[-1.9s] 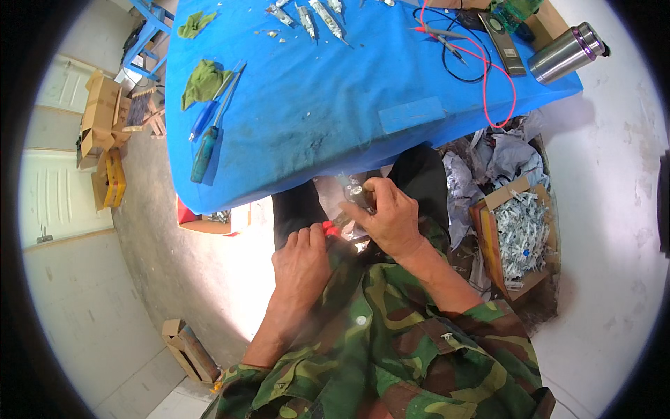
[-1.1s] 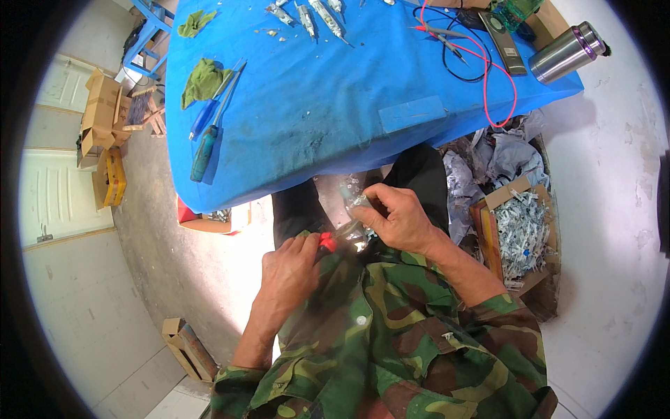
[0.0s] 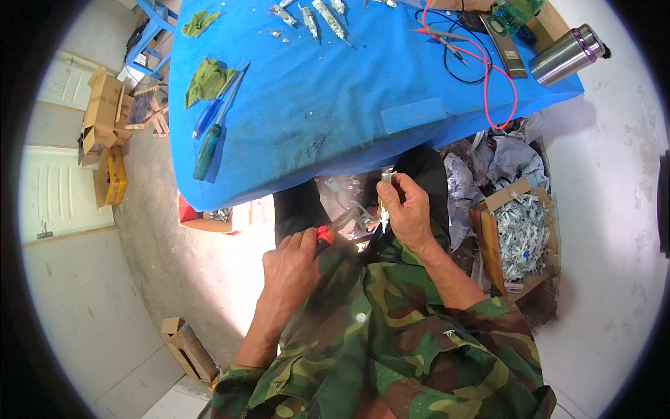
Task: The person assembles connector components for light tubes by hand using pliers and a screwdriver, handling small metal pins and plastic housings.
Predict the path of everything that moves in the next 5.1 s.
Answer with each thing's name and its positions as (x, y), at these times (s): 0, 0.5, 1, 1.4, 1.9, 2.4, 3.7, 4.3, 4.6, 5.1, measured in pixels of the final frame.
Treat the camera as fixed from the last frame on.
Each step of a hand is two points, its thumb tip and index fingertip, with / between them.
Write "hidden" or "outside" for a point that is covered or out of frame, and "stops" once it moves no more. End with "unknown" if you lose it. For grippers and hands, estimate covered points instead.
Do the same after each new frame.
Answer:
red-handled pliers: (327, 234) (302, 238) (217, 247) (311, 241) (335, 231) (299, 193) (251, 115) stops
cylindrical metal connector with pins: (386, 191) (408, 188) (397, 198) (365, 204) (449, 223) (492, 233) (455, 166) (437, 208) (429, 215) (423, 223)
white tapered connector housing: (384, 218) (406, 214) (397, 221) (432, 227) (461, 231) (482, 235) hidden hidden hidden hidden
flat gray casing strip: (345, 199) (312, 204) (208, 217) (321, 205) (485, 169) hidden hidden hidden hidden hidden
left hand: (314, 257)/(311, 232) (295, 257)/(290, 238) (226, 256)/(223, 250) (306, 257)/(302, 238) (328, 242)/(329, 220) (302, 203)/(297, 192) (417, 161)/(419, 144) (425, 207)/(426, 200) (417, 209)/(410, 206) (413, 211)/(404, 216)
right hand: (379, 187)/(378, 190) (410, 174)/(401, 185) (396, 182)/(391, 194) (351, 214)/(350, 212) (479, 188)/(476, 190) (508, 234)/(501, 227) (445, 176)/(455, 159) (425, 218)/(438, 199) (416, 229)/(425, 209) (412, 235)/(419, 216)

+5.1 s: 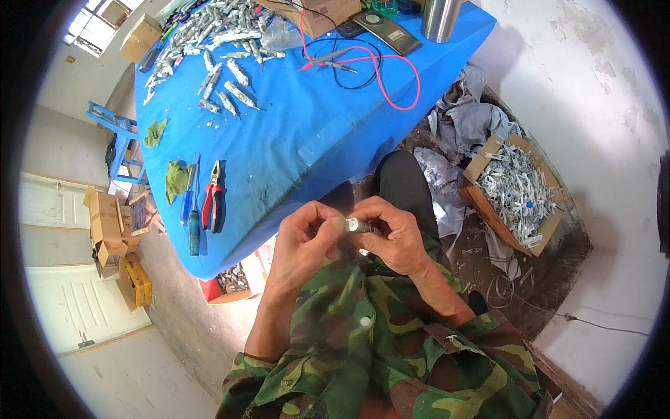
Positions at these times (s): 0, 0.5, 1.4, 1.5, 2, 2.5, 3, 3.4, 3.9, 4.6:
cylindrical metal connector with pins: (357, 225) (367, 218) (357, 250) (348, 244) (331, 222) (340, 211) (342, 203) (347, 203) (337, 212) (336, 213)
left hand: (339, 219)/(337, 226) (354, 231)/(350, 217) (330, 250)/(330, 246) (320, 244)/(320, 241) (310, 226)/(311, 221) (285, 211)/(285, 210) (290, 244)/(289, 242) (318, 233)/(317, 227) (325, 214)/(322, 208) (325, 219)/(324, 210)
right hand: (355, 239)/(352, 221) (362, 235)/(365, 216) (346, 255)/(348, 236) (337, 250)/(338, 232) (325, 232)/(325, 216) (333, 219)/(337, 204) (344, 212)/(339, 203) (354, 203)/(340, 197) (344, 211)/(330, 210) (341, 211)/(328, 213)

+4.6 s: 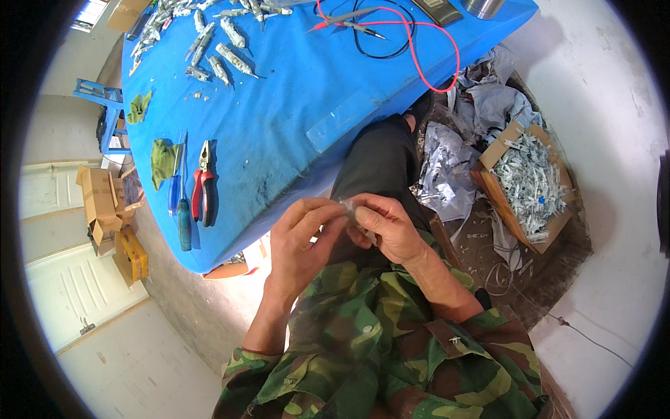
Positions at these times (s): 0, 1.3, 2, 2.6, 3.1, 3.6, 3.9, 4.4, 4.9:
cylindrical metal connector with pins: (352, 212) (355, 208) (344, 210) (339, 217) (331, 219) (335, 219) (336, 219) (350, 203) (343, 213)
white tapered connector housing: (370, 236) (364, 231) (352, 238) hidden hidden hidden hidden (338, 233) (322, 224)
left hand: (339, 218)/(339, 209) (299, 240)/(294, 244) (316, 226)/(312, 214) (321, 226)/(329, 212) (313, 225)/(320, 203) (316, 224)/(328, 212) (319, 231)/(326, 210) (349, 241)/(335, 219) (323, 235)/(317, 217)
right hand: (358, 209)/(341, 209) (356, 202)/(341, 194) (345, 214)/(338, 199) (333, 229)/(333, 212) (330, 230)/(330, 214) (331, 229)/(330, 213) (335, 226)/(333, 210) (357, 203)/(353, 188) (343, 215)/(343, 203)

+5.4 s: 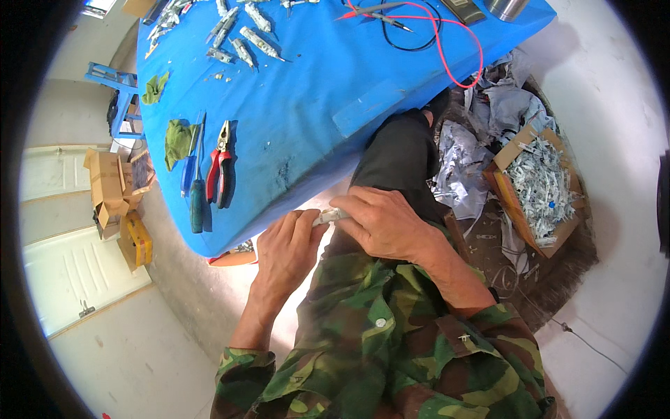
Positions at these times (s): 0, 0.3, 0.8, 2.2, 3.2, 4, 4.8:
white tapered connector housing: (321, 218) (319, 217) (321, 214) (327, 214) (319, 216) (294, 219) (303, 213)
left hand: (321, 226)/(315, 214) (321, 226)/(313, 218) (322, 222)/(315, 219) (323, 219)/(331, 221) (323, 223)/(313, 233) (304, 221)/(299, 219) (315, 213)/(314, 211)
right hand: (341, 224)/(340, 205) (336, 223)/(337, 205) (336, 216)/(338, 201) (339, 214)/(339, 201) (336, 220)/(339, 206) (335, 212)/(336, 195) (340, 219)/(337, 200)

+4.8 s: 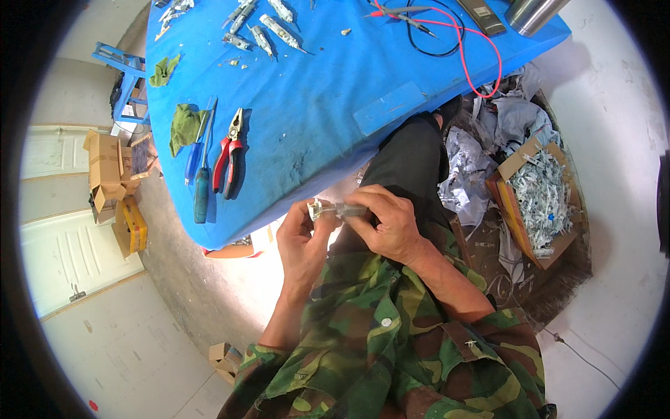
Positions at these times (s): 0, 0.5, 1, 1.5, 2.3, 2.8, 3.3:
blue-handled screwdriver: (197, 149) (197, 149) (197, 149) (197, 149) (197, 147) (254, 178) (309, 237)
cylindrical metal connector with pins: (351, 211) (352, 209) (354, 205) (355, 202) (360, 197) (366, 186) (373, 175)
white tapered connector housing: (315, 209) (314, 209) (309, 207) (277, 157) (270, 143) stops
left hand: (327, 210)/(326, 207) (328, 211)/(325, 204) (318, 212)/(315, 202) (283, 163)/(271, 154) (194, 162)/(189, 161) (245, 205)/(241, 194) (300, 253)/(298, 234)
right hand: (352, 218)/(352, 198) (346, 215)/(352, 200) (350, 210)/(355, 198) (351, 204)/(357, 193) (352, 201)/(359, 188) (357, 193)/(366, 181) (364, 185)/(366, 167)

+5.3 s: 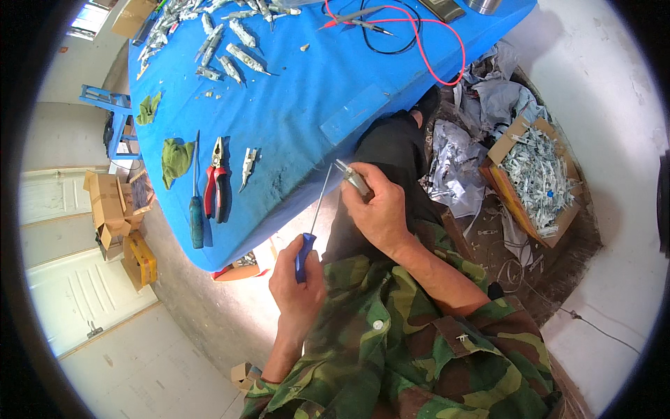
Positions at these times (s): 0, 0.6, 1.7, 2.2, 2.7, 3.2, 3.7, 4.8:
blue-handled screwdriver: (309, 239) (317, 243) (314, 243) (309, 240) (318, 240) (322, 239) (330, 232) (320, 236)
cylindrical metal connector with pins: (355, 179) (354, 179) (355, 172) (355, 174) (354, 174) (358, 174) (358, 173) (416, 152)
left hand: (312, 254)/(302, 239) (320, 258)/(310, 242) (314, 259)/(305, 242) (309, 256)/(302, 239) (319, 256)/(311, 241) (327, 248)/(316, 239) (335, 242)/(326, 232) (323, 247)/(309, 236)
right hand: (345, 183)/(350, 171) (345, 182)/(352, 169) (350, 182)/(348, 170) (348, 183)/(349, 168) (358, 178)/(349, 167) (364, 170)/(354, 170) (364, 169)/(355, 168) (423, 157)/(415, 143)

